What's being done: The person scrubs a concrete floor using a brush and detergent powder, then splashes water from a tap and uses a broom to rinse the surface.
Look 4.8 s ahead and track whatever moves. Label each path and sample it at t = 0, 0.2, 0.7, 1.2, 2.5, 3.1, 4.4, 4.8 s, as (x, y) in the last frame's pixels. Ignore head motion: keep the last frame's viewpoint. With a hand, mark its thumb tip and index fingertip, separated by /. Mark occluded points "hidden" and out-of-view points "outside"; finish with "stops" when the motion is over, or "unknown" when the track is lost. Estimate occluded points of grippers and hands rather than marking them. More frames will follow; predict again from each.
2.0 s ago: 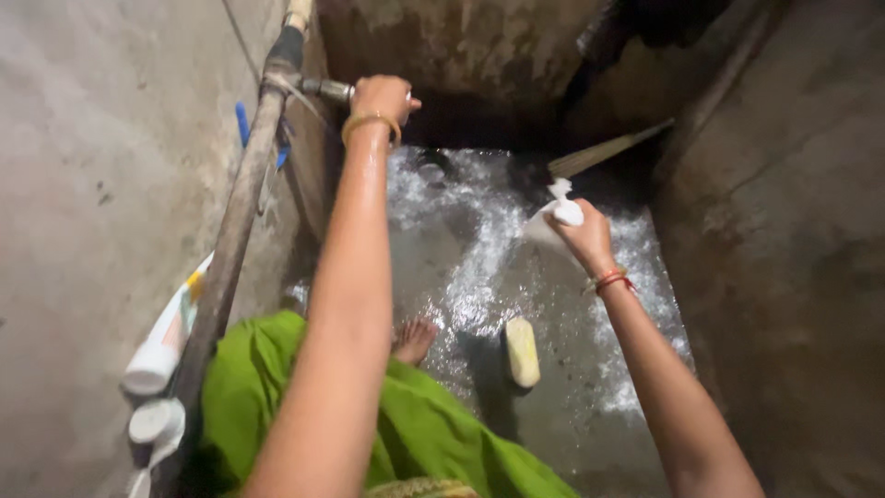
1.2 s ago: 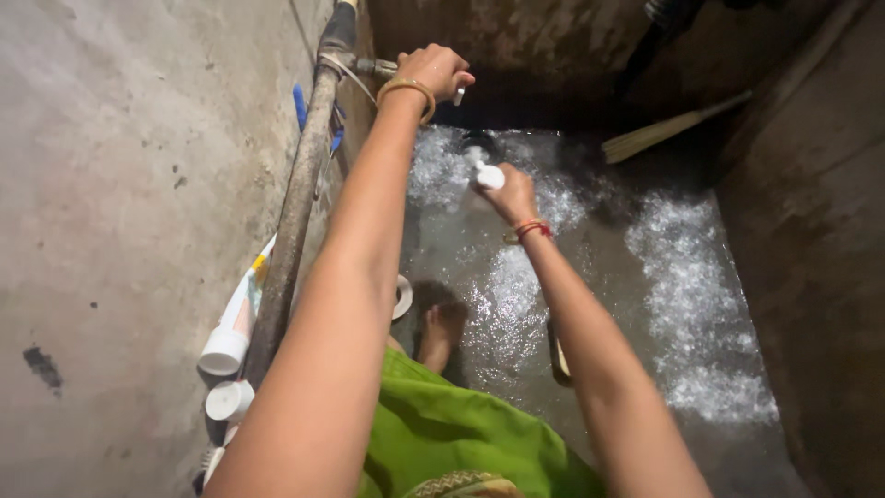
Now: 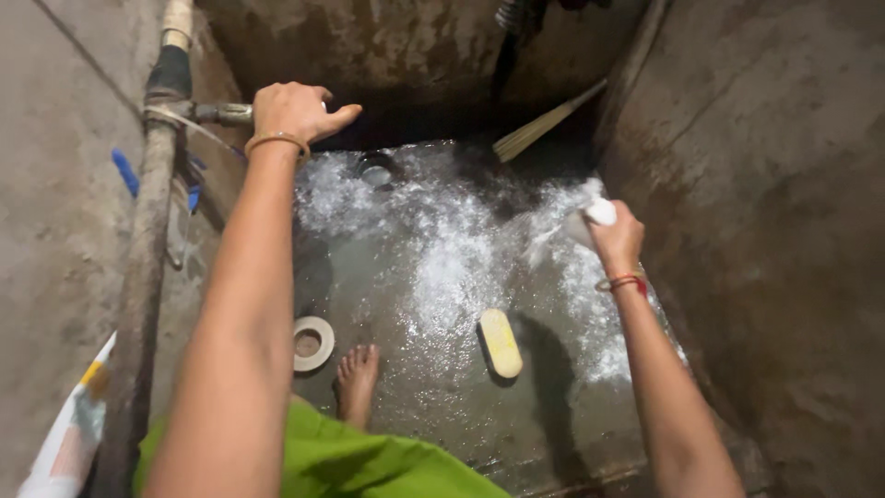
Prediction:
small white plastic bag of detergent powder: (590, 217) (636, 245) (692, 332) (687, 370) (322, 272) hidden (523, 142) (614, 85)
left hand: (357, 114)/(325, 104) (356, 110)/(329, 109) (356, 100)/(327, 106) (356, 103)/(324, 107) (350, 104)/(317, 117) (348, 100)/(317, 115) (368, 112)/(344, 121) (365, 106)/(341, 116)
right hand: (580, 212)/(599, 210) (622, 245)/(641, 242) (686, 336)/(702, 327) (670, 375)/(685, 364) (313, 278)/(320, 264) (299, 306)/(308, 303) (520, 142)/(533, 140) (613, 82)/(627, 83)

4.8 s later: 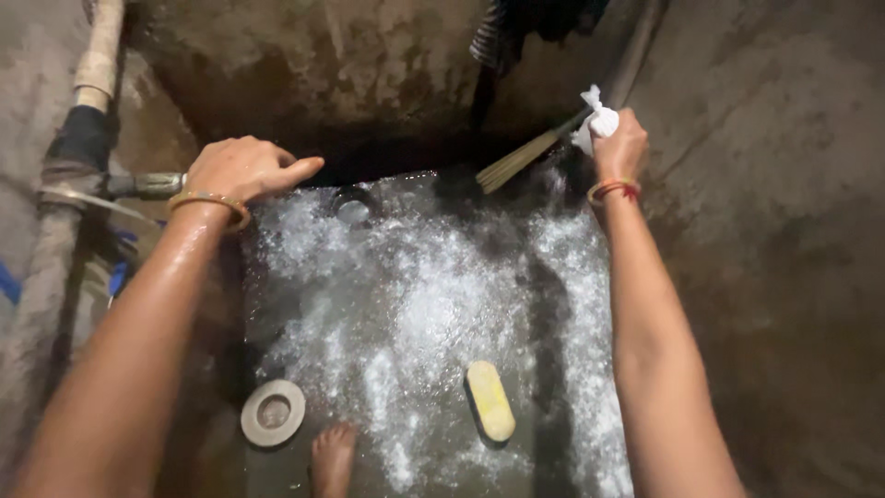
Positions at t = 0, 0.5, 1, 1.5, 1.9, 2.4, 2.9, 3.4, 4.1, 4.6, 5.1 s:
small white plastic bag of detergent powder: (596, 125) (650, 103) (664, 223) (576, 332) (548, 422) (591, 461) (685, 447) (749, 462) (655, 380) (626, 338) (618, 340)
left hand: (318, 169)/(295, 176) (319, 164)/(296, 171) (320, 159)/(295, 166) (318, 163)/(293, 177) (319, 161)/(282, 186) (315, 158)/(288, 178) (321, 157)/(285, 178) (315, 141)/(292, 166) (532, 251)/(524, 228) (664, 324)/(658, 318) (650, 319)/(647, 317)
right hand: (595, 122)/(610, 122) (656, 112)/(667, 105) (667, 213)/(686, 212) (597, 312)/(576, 304) (546, 430)/(551, 416) (587, 454)/(585, 446) (678, 439)/(676, 434) (744, 444)/(746, 439) (674, 379)/(658, 357) (660, 335)/(629, 314) (622, 325)/(636, 309)

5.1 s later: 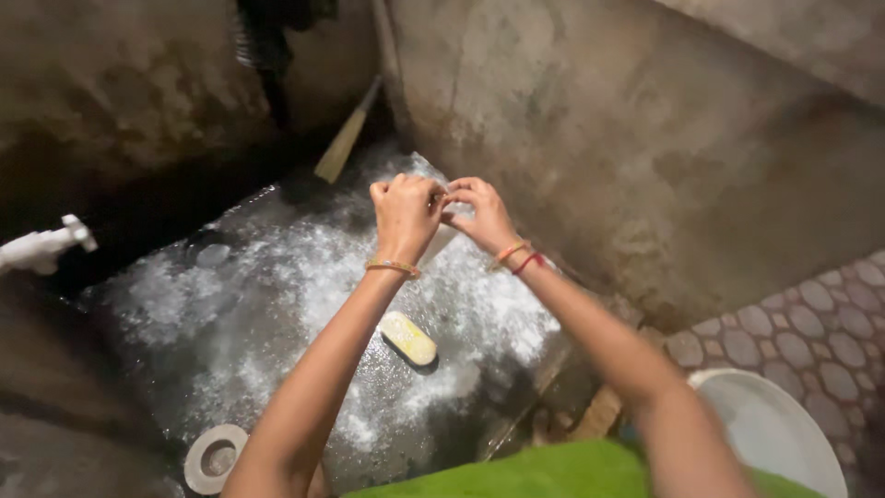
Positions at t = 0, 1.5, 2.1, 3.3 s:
small white plastic bag of detergent powder: (440, 228) (641, 307) stops
yellow oval scrub brush: (408, 338) (408, 338) (405, 336) (412, 293)
left hand: (446, 200)/(443, 199) (434, 260)/(425, 254) (263, 199)/(239, 191) (318, 281)/(295, 273)
right hand: (445, 219)/(448, 202) (642, 298)/(658, 296) (409, 361)/(412, 323) (431, 313)/(413, 303)

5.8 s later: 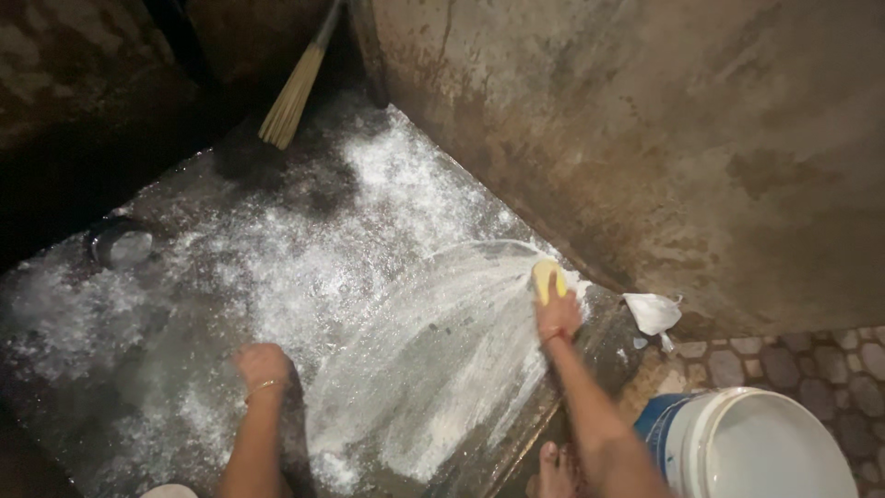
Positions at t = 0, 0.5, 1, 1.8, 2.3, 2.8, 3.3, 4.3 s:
yellow oval scrub brush: (550, 284) (421, 304) (593, 299) (528, 387) (523, 309) (463, 221) (562, 277) (385, 279)
left hand: (275, 354)/(270, 355) (294, 337)/(291, 339) (311, 338)/(310, 341) (310, 338)/(307, 339) (316, 341)/(310, 341) (326, 344)/(305, 348) (333, 344)/(312, 345) (326, 338)/(311, 343)
right hand: (534, 304)/(554, 275) (417, 318)/(437, 314) (571, 302)/(593, 280) (524, 399)/(516, 372) (517, 331)/(530, 311) (456, 228)/(477, 229) (535, 278)/(561, 266) (383, 296)/(401, 281)

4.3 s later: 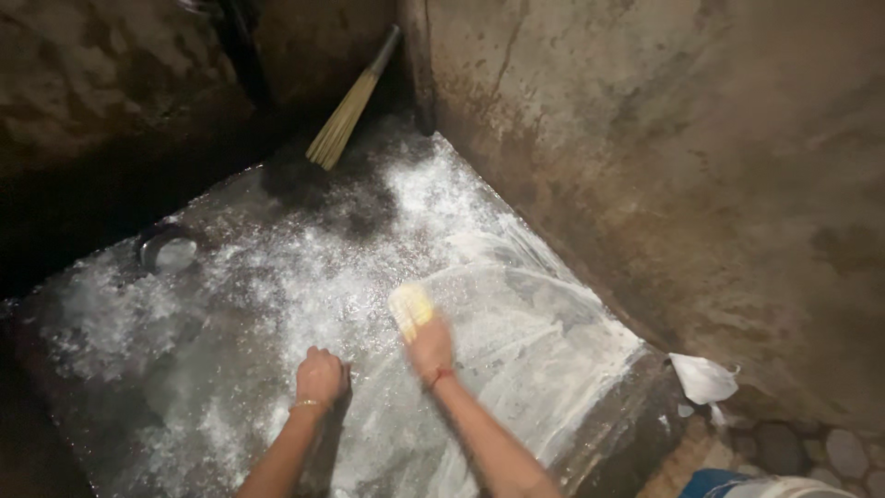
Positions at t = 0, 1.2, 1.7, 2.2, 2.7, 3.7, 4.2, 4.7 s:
yellow oval scrub brush: (413, 313) (532, 273) (408, 274) (282, 324) (521, 234) (454, 162) (390, 183) (385, 180)
straw hand broom with grey handle: (354, 101) (354, 101) (354, 101) (354, 101) (354, 101) (352, 92) (267, 265) (189, 339)
left hand: (348, 368)/(332, 371) (335, 355)/(319, 356) (283, 337)/(269, 330) (314, 256)/(296, 244) (342, 255)/(331, 239) (340, 133)/(324, 113) (245, 312)/(238, 308) (239, 310)/(195, 299)
right hand: (410, 331)/(429, 316) (495, 285)/(517, 275) (407, 297)/(408, 284) (316, 311)/(320, 296) (511, 259)/(519, 230) (443, 179)/(449, 154) (376, 208)/(386, 198) (379, 193)/(387, 195)

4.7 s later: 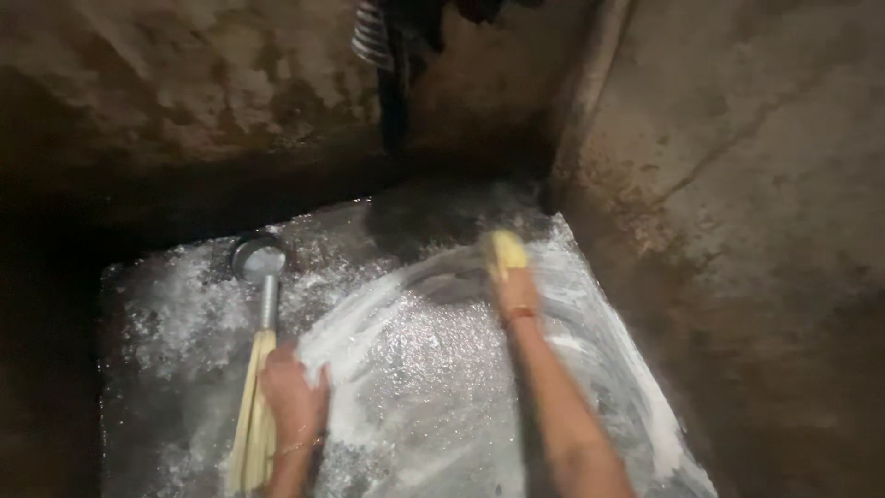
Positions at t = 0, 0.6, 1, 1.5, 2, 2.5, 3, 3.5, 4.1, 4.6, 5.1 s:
yellow oval scrub brush: (507, 257) (358, 254) (503, 195) (418, 209) (357, 250) (593, 292) (607, 313) (561, 467) (675, 457) outside outside
straw hand broom with grey handle: (259, 380) (259, 380) (259, 380) (259, 380) (259, 380) (259, 380) (259, 380) (309, 380) (402, 380) (452, 366) (450, 369)
left hand: (325, 364)/(287, 342) (382, 335)/(351, 281) (391, 336)/(358, 282) (386, 338)/(357, 284) (380, 338)/(354, 282) (378, 333)/(351, 280) (380, 340)/(353, 289) (327, 367)/(292, 349) (431, 377)/(438, 351) (441, 358)/(446, 350) (279, 383)/(284, 372)
right hand: (498, 271)/(504, 272) (407, 261)/(422, 233) (486, 223)/(505, 203) (407, 236)/(407, 210) (369, 273)/(363, 249) (564, 296)/(588, 274) (587, 331)/(604, 300) (533, 485)/(564, 471) (627, 460)/(656, 450) outside outside/(542, 480)

